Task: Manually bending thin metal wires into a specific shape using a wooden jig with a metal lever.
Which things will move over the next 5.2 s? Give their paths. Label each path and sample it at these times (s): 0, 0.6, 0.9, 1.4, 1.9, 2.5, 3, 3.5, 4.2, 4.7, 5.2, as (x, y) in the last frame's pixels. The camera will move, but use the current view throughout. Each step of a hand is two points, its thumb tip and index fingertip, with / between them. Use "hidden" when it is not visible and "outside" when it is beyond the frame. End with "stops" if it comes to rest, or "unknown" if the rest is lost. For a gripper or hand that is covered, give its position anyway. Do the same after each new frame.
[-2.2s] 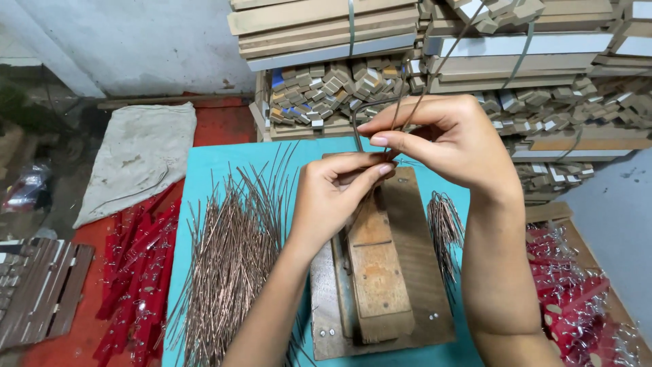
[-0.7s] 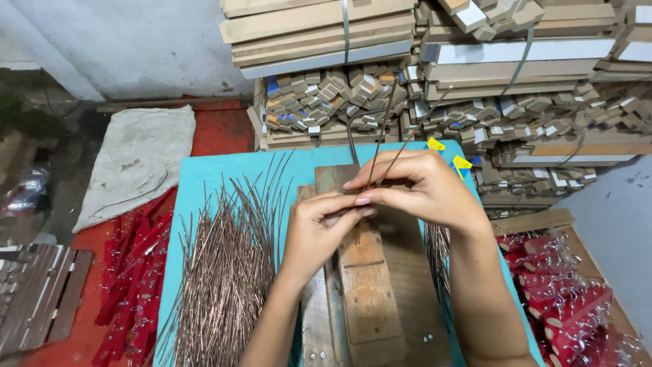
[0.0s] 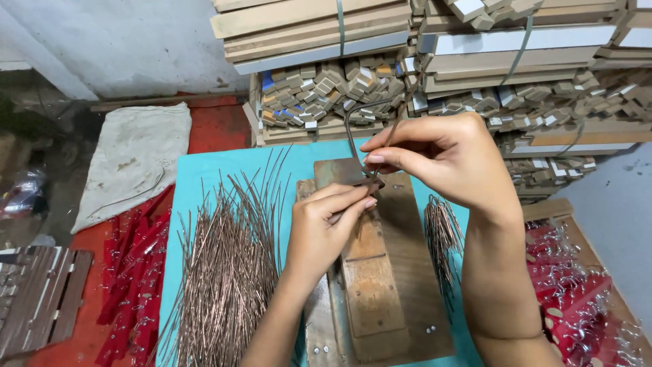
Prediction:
small bunch of thin copper wires: (391, 138) (369, 115) (355, 87) (347, 94) (344, 106) (345, 129) (349, 153) (352, 165) (355, 171) stops
left hand: (372, 202)/(374, 191) (362, 170)/(367, 163) (358, 129)/(361, 125) (353, 132)/(354, 131) (350, 133)/(351, 134) (353, 161)/(352, 157) (347, 226)/(363, 195) (347, 258)/(361, 217) (353, 261)/(369, 218) (352, 268)/(371, 235) (351, 273)/(371, 232)
right hand: (372, 157)/(370, 155) (361, 109)/(360, 110) (348, 59)/(347, 62) (342, 76)/(339, 78) (339, 82)/(337, 83) (338, 110)/(334, 108) (343, 123)/(338, 123) (345, 135)/(341, 138) (349, 147)/(344, 148) (345, 147)/(338, 150) (345, 148)/(337, 150)

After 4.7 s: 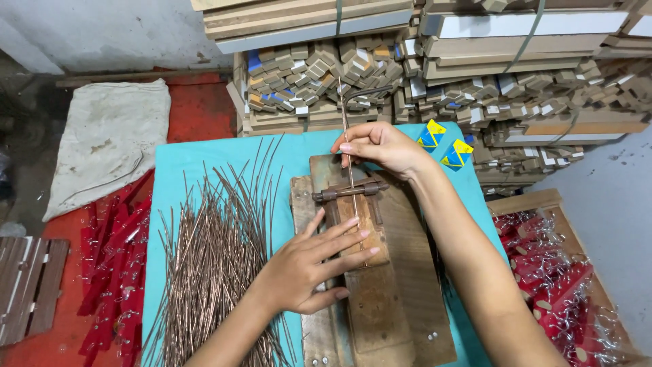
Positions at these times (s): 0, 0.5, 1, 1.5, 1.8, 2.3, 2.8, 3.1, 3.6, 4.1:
small bunch of thin copper wires: (351, 178) (350, 178) (352, 181) (350, 180) (348, 181) (349, 180) (351, 192) (354, 213) (371, 239) (370, 259)
curved metal jig lever: (344, 104) (344, 104) (344, 104) (342, 105) (340, 97) (349, 65) (361, 49) (383, 75) (456, 203) (471, 253)
left hand: (351, 291)/(371, 253) (350, 299)/(372, 251) (352, 306)/(369, 257) (351, 305)/(366, 256) (348, 302)/(365, 256) (353, 302)/(364, 257) (354, 303)/(365, 257) (354, 301)/(366, 256) (356, 296)/(362, 249) (361, 340)/(382, 280)
right hand: (342, 149)/(333, 151) (342, 149)/(332, 151) (359, 112)/(348, 115) (333, 96)/(345, 105) (339, 76)/(334, 83) (350, 25)/(350, 28) outside (547, 43)/(508, 39) outside/(544, 339) (500, 362)/outside

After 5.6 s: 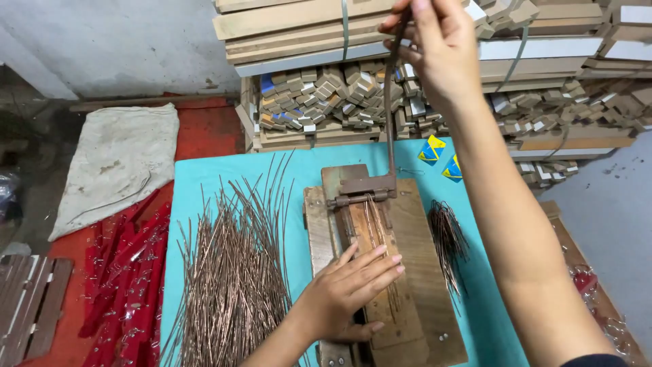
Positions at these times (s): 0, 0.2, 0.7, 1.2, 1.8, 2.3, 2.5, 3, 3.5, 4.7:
small bunch of thin copper wires: (377, 240) (377, 237) (379, 232) (384, 232) (373, 205) (368, 171) (385, 207) (452, 248) (453, 247) hidden
curved metal jig lever: (391, 66) (362, 66) (353, 120) stops
left hand: (385, 320)/(399, 271) (384, 319)/(399, 271) (387, 315)/(400, 266) (387, 315)/(406, 267) (354, 280)/(357, 240) (333, 185)/(321, 151) (364, 189)/(358, 153) (457, 215)/(452, 204) (454, 219)/(459, 210) (399, 325)/(385, 262)
right hand: (416, 3)/(400, 10) (352, 67)/(355, 53) (357, 143)/(360, 135) (372, 217)/(405, 232) (366, 181)/(378, 192) (371, 155)/(377, 172) (385, 197)/(388, 222) (455, 272)/(453, 272) (467, 273)/(466, 270) (427, 273)/(413, 259)

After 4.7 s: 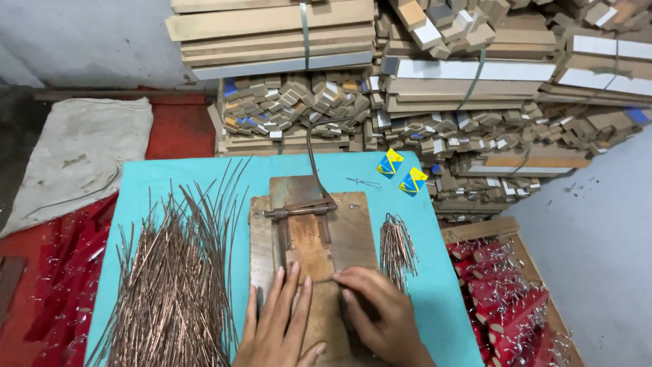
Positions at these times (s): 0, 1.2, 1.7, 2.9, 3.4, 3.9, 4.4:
small bunch of thin copper wires: hidden hidden hidden (146, 299) (172, 277) (260, 244) (322, 206)
left hand: (329, 344)/(311, 281) (224, 310)/(206, 268) (180, 306)/(150, 301) (160, 315)/(134, 289) (162, 297)/(167, 288) (242, 286)/(253, 276) (287, 255)/(290, 242)
right hand: (349, 295)/(337, 280) (303, 313)/(300, 264) (306, 313)/(301, 266) (311, 308)/(302, 266) (309, 311)/(297, 267) (264, 272)/(253, 244) (298, 225)/(297, 219)

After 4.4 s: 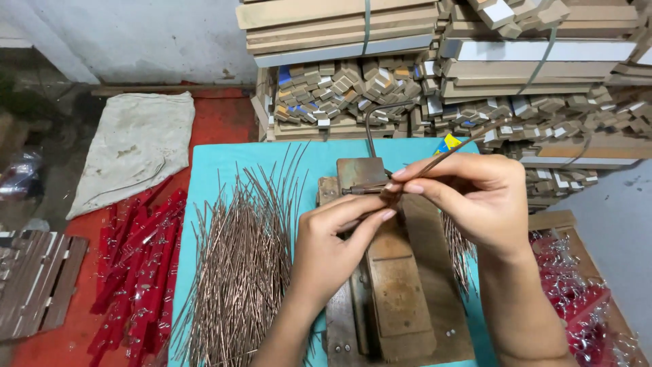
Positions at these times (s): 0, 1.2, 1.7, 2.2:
small bunch of thin copper wires: (428, 167) (441, 151) (443, 151) (421, 110)
left hand: (389, 215)/(392, 203) (395, 196)/(396, 182) (392, 196)/(394, 186) (391, 176)/(391, 163)
right hand: (405, 185)/(404, 179) (415, 167)/(416, 161) (410, 179)/(410, 164) (399, 137)/(396, 133)

